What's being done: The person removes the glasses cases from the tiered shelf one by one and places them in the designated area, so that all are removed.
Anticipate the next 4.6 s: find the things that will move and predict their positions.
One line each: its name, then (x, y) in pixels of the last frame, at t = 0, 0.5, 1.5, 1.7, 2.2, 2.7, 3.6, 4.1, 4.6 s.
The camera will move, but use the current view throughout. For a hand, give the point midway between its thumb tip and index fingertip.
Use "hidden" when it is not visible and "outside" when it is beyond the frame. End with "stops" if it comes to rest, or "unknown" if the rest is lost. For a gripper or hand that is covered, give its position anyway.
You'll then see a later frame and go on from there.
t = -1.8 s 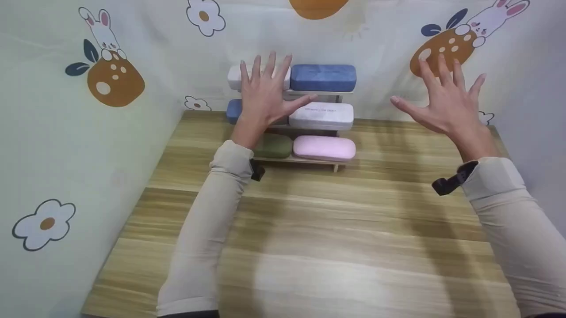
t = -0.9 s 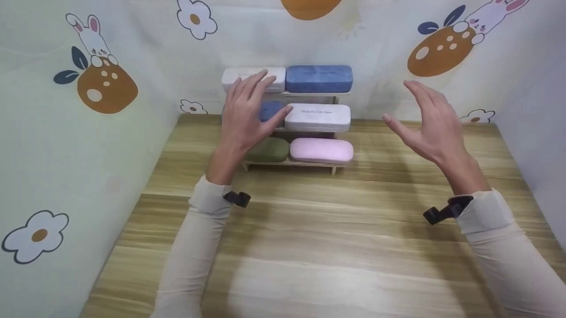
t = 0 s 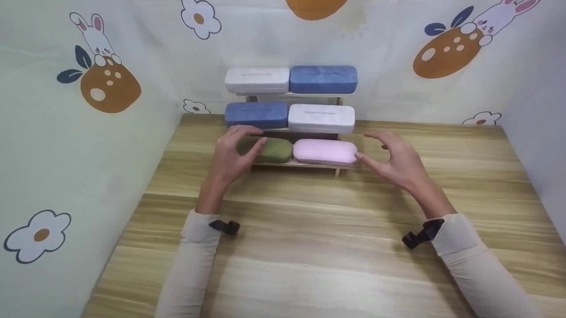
pink glasses case: (325, 151) (325, 151) (325, 151) (325, 152) (329, 152) (344, 148) (368, 150) (383, 141) (380, 134)
left hand: (260, 139) (237, 142) (248, 151) (248, 152) stops
right hand: (357, 147) (344, 158) (341, 153) (339, 154) (345, 155) (361, 150) (386, 152) (399, 146) (396, 138)

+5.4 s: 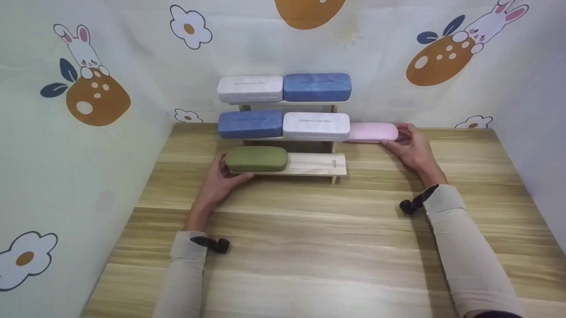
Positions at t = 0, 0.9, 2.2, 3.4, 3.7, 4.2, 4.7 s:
olive green glasses case: (256, 159) (256, 159) (256, 159) (257, 158) (260, 159) (275, 161) (292, 157)
right hand: (386, 136) (386, 131) (287, 156) (272, 161) (273, 161) (290, 163) (308, 159)

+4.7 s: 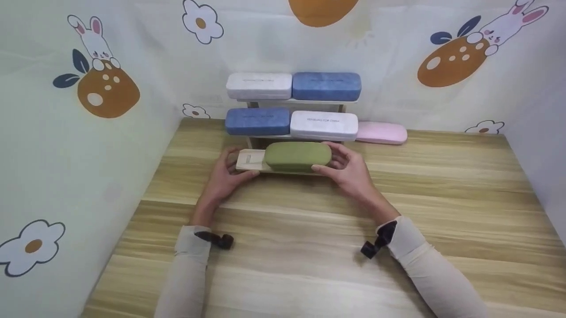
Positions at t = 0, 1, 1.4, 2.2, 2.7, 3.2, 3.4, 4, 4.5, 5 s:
olive green glasses case: (298, 155) (349, 159) (374, 158) (413, 137) (440, 132) (445, 136) (443, 138) (439, 137) stops
right hand: (314, 159) (368, 162) (393, 163) (433, 142) (460, 136) (464, 138) (461, 139) (459, 140) (462, 139) (461, 134)

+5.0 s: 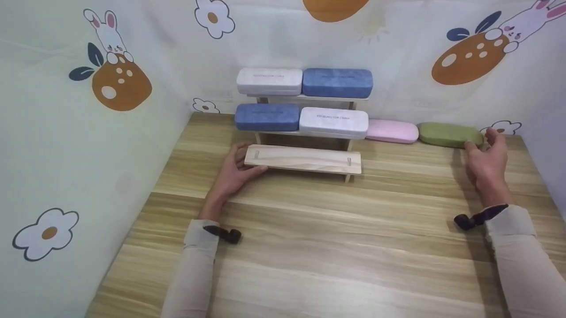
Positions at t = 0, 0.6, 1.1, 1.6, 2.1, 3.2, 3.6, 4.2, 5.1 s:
white glasses case: (334, 123) (334, 123) (334, 123) (334, 123) (334, 123) (343, 124) (363, 125) (383, 127) (400, 139)
right hand: (476, 134) (424, 123) (384, 124) (360, 123) (350, 122) (361, 126) (379, 130) (401, 133) (417, 144)

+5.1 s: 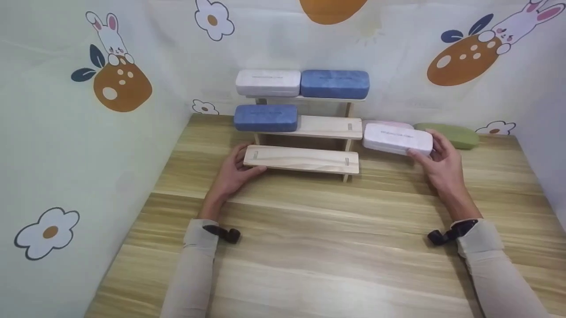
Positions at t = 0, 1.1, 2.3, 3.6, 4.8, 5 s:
white glasses case: (397, 140) (387, 152) stops
right hand: (413, 144) (401, 156) (404, 151) (327, 130) (285, 119) (284, 119)

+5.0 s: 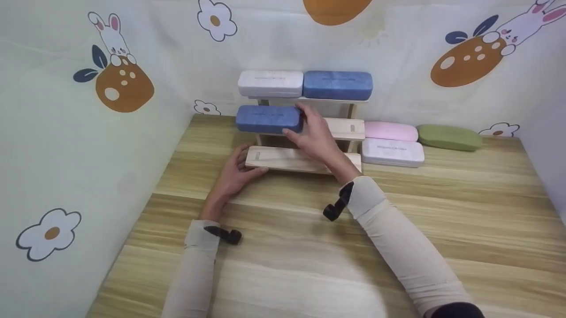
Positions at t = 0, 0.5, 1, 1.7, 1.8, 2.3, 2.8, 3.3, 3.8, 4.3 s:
blue glasses case: (269, 119) (271, 120) (285, 122) (320, 129) (325, 130) (347, 132) (372, 134) (399, 135) (418, 139) (439, 139)
right hand: (286, 120) (286, 126) (301, 126) (340, 133) (346, 135) (369, 138) (395, 142) (422, 144) (444, 146) (466, 148)

